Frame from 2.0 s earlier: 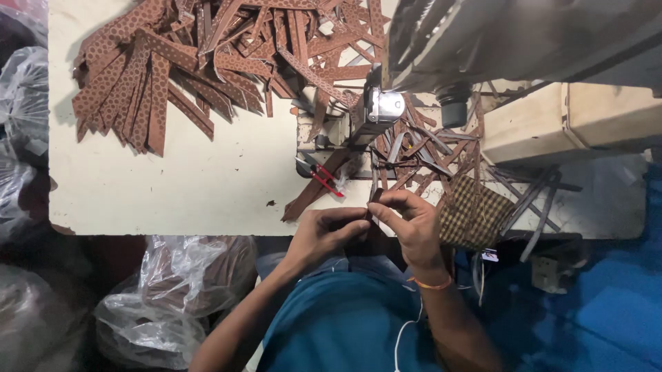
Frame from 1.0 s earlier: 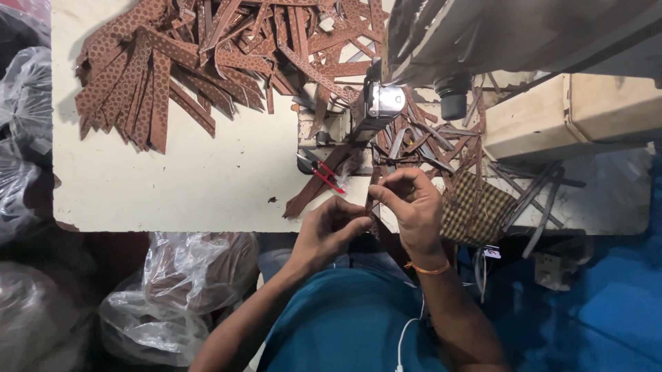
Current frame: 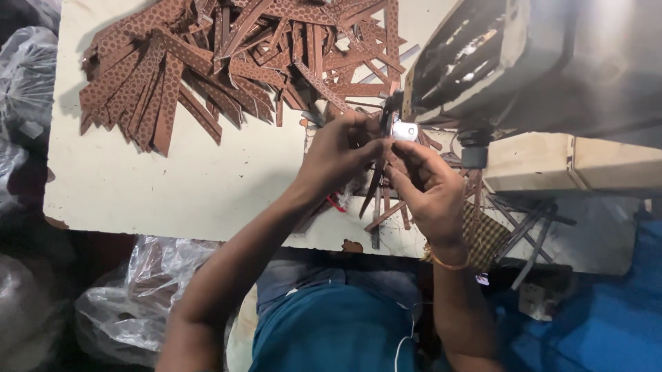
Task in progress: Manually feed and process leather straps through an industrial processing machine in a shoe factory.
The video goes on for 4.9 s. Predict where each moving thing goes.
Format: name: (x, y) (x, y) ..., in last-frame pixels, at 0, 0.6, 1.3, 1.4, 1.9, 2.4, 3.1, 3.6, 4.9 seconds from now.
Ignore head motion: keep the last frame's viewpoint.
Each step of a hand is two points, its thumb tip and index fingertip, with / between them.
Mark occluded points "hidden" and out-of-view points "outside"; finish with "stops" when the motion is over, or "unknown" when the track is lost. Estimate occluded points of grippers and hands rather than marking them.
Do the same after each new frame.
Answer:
red thread snips: (334, 202) (334, 202) (334, 202) (334, 202) (334, 202) (334, 202) hidden hidden (367, 171)
V-shaped patterned leather strap: (326, 91) hidden hidden hidden hidden hidden hidden (342, 125) (252, 134)
V-shaped patterned leather strap: (379, 165) (376, 161) (383, 159) (384, 157) (389, 148) (396, 138) (395, 157) (399, 149) (399, 149)
thin leather strip: (388, 145) (385, 142) (390, 138) (392, 139) (396, 126) hidden hidden hidden hidden
left hand: (387, 144)/(376, 140) (385, 144)/(375, 138) (384, 144)/(378, 132) (388, 141)/(378, 132) (383, 136)/(381, 108) (368, 124)/(379, 108) (362, 151)/(349, 123) (339, 142)/(348, 125) (293, 157)/(299, 149)
right hand: (394, 171)/(398, 142) (385, 166)/(396, 137) (390, 165)/(388, 155) (395, 163)/(397, 149) (410, 155)/(401, 126) (411, 179)/(415, 167) (330, 216)/(337, 187) (337, 191)/(341, 185) (378, 170)/(360, 177)

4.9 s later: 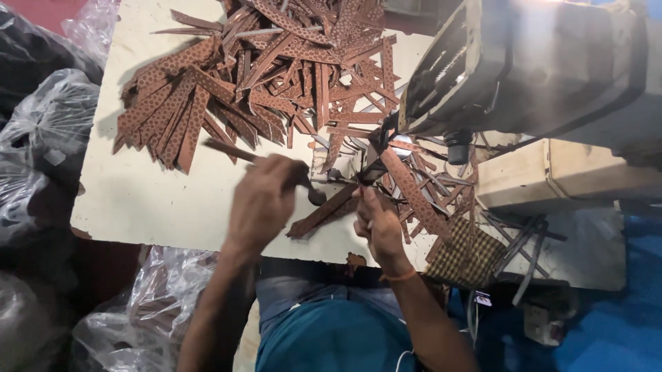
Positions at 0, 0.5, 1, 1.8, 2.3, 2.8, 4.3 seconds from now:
red thread snips: (361, 186) (329, 213) (324, 222) stops
V-shaped patterned leather strap: (391, 162) (385, 161) (365, 141) (362, 130) (366, 118) (343, 131) (333, 134)
left hand: (296, 176)/(302, 169) (374, 139)/(380, 144) (377, 180)/(376, 152) (369, 166)/(369, 138) (372, 134)/(377, 150) (342, 151)/(349, 163) (382, 217)/(383, 211)
right hand: (371, 190)/(355, 198) (344, 225)/(346, 213) (343, 225)/(348, 207) (528, 206)/(528, 200) (527, 211)/(530, 203) (441, 157)/(443, 150) (381, 236)/(384, 222)

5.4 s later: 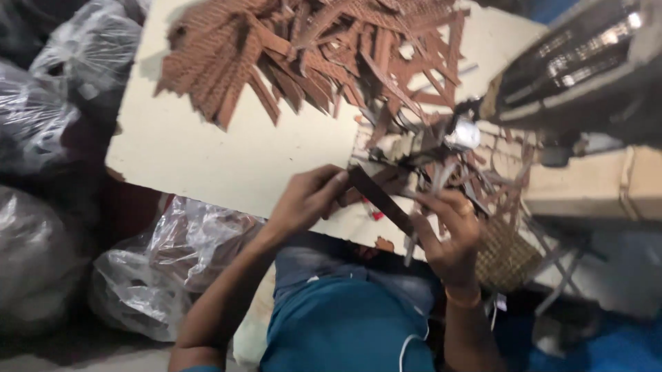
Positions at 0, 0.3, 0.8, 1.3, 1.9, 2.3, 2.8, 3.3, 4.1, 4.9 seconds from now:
V-shaped patterned leather strap: (367, 186) (390, 223) (391, 235) (367, 221) (418, 229) (412, 210) (409, 210) (417, 240) stops
thin leather strip: (412, 240) (412, 257) (499, 184) (448, 252) (404, 244) (399, 203) (400, 233) (420, 214) (415, 215) (414, 212)
left hand: (344, 173)/(349, 182) (377, 216)/(378, 227) (380, 225)/(382, 222) (329, 199)/(334, 198) (406, 221)/(410, 214) (397, 201)/(398, 201) (395, 200)/(396, 195) (408, 241)/(412, 230) (405, 246)/(406, 232) (402, 238)/(396, 228)
right hand: (420, 209)/(421, 195) (403, 227)/(405, 217) (496, 203)/(489, 207) (434, 265)/(430, 245) (410, 233)/(404, 219) (406, 238)/(402, 231) (412, 256)/(402, 241) (420, 227)/(416, 219) (417, 224)/(426, 215) (424, 214)/(434, 205)

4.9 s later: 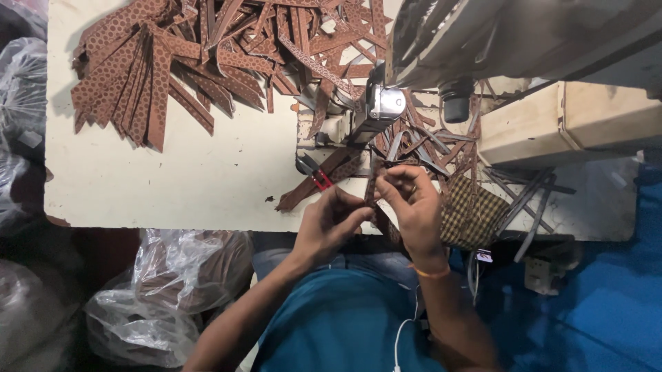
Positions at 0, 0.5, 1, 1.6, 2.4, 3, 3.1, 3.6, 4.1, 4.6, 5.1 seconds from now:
red thread snips: (318, 175) (318, 175) (318, 175) (318, 175) (318, 175) (318, 175) (318, 175) (328, 186) (356, 152) (352, 127) (339, 157)
V-shaped patterned leather strap: (327, 76) (327, 76) (327, 76) hidden hidden hidden hidden hidden (335, 82) (329, 84) outside
V-shaped patterned leather strap: (379, 215) (369, 167) (366, 128) (369, 129) (370, 126) (373, 113) (384, 97) (372, 111) (387, 103) stops
thin leather strip: (372, 186) (384, 117) (373, 110) (371, 110) (376, 103) (379, 90) hidden hidden hidden hidden hidden
left hand: (366, 215)/(359, 206) (374, 146)/(361, 132) (369, 109)/(362, 103) (370, 109)/(364, 106) (374, 105)/(370, 102) (370, 101)/(369, 72) (365, 102)/(363, 79) (341, 103)/(332, 79) (332, 101)/(332, 89) (324, 97)/(324, 90) outside
right hand: (381, 186)/(390, 175) (377, 172)/(386, 133) (372, 124)/(381, 97) (370, 131)/(374, 97) (379, 135)/(377, 114) (391, 117)/(383, 92) (393, 127)/(389, 109) (317, 200)/(325, 179) (376, 166)/(361, 166) (373, 125)/(359, 139) (346, 161)/(345, 158)

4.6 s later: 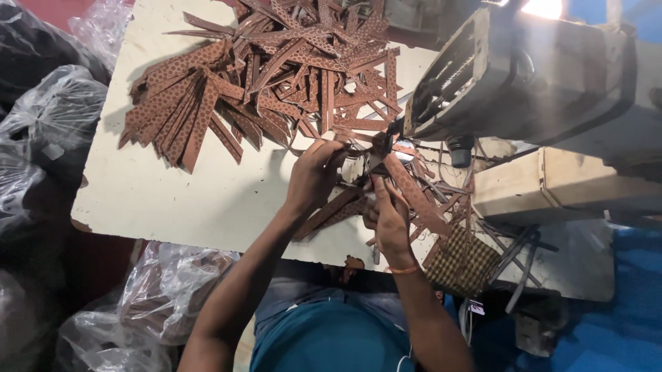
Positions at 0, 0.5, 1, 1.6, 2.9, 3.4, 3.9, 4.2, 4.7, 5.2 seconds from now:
red thread snips: (370, 183) (354, 207) (333, 218) stops
V-shaped patterned leather strap: (346, 145) (253, 73) (316, 130) stops
V-shaped patterned leather strap: (393, 165) (393, 165) (376, 146) (373, 144) (363, 111) (337, 136) stops
V-shaped patterned leather strap: hidden hidden hidden hidden hidden hidden hidden hidden (211, 103) (210, 84)
thin leather strip: hidden hidden hidden hidden hidden hidden (405, 222) (391, 239) (355, 257) (362, 241)
left hand: (343, 155)/(343, 149) (284, 54)/(279, 32) (380, 172)/(395, 169) (382, 176)/(386, 155) (361, 113)/(364, 128) (337, 179)/(344, 187) (393, 218)/(405, 218) (390, 231)/(394, 232) (357, 225)/(359, 218) (219, 97)/(208, 95)
right hand: (381, 182)/(368, 192) (353, 211)/(352, 208) (401, 186)/(404, 160) (405, 189)/(402, 157) outside (450, 129)/(452, 125) (415, 231)/(403, 233) (385, 258)/(373, 254) (362, 244)/(355, 231) (367, 241)/(374, 213)

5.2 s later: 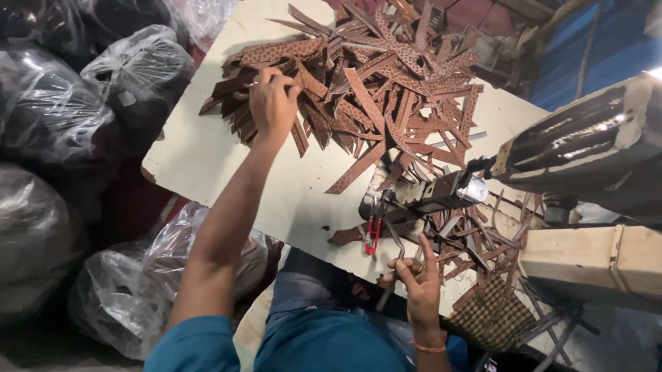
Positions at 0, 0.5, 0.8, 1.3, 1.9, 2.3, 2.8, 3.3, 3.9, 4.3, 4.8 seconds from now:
V-shaped patterned leather strap: (297, 74) (369, 195) (402, 253) (419, 261) (435, 264) (410, 266) (424, 275) (418, 276) (415, 259) (415, 282) (416, 288)
thin leather strip: (395, 263) (422, 263) hidden hidden hidden hidden (410, 245) (402, 261) (393, 281) (419, 260) (415, 261)
left hand: (298, 88)/(289, 84) (313, 193)/(317, 182) (388, 253)/(396, 236) (404, 281)/(399, 276) (318, 301)/(323, 295) (402, 266)/(405, 260) (408, 267)/(412, 255) (408, 269)/(413, 269) (401, 245)/(399, 236) (401, 273)/(402, 285) (402, 287)/(407, 273)
right hand: (401, 265)/(414, 239) (424, 260)/(428, 246) (404, 271)/(400, 267) (423, 276)/(412, 269) (439, 280)/(433, 272) (437, 281)/(432, 265) (417, 281)/(407, 268) (407, 285)/(404, 268) (399, 296)/(397, 276) (416, 272)/(417, 266) (417, 271)/(417, 268)

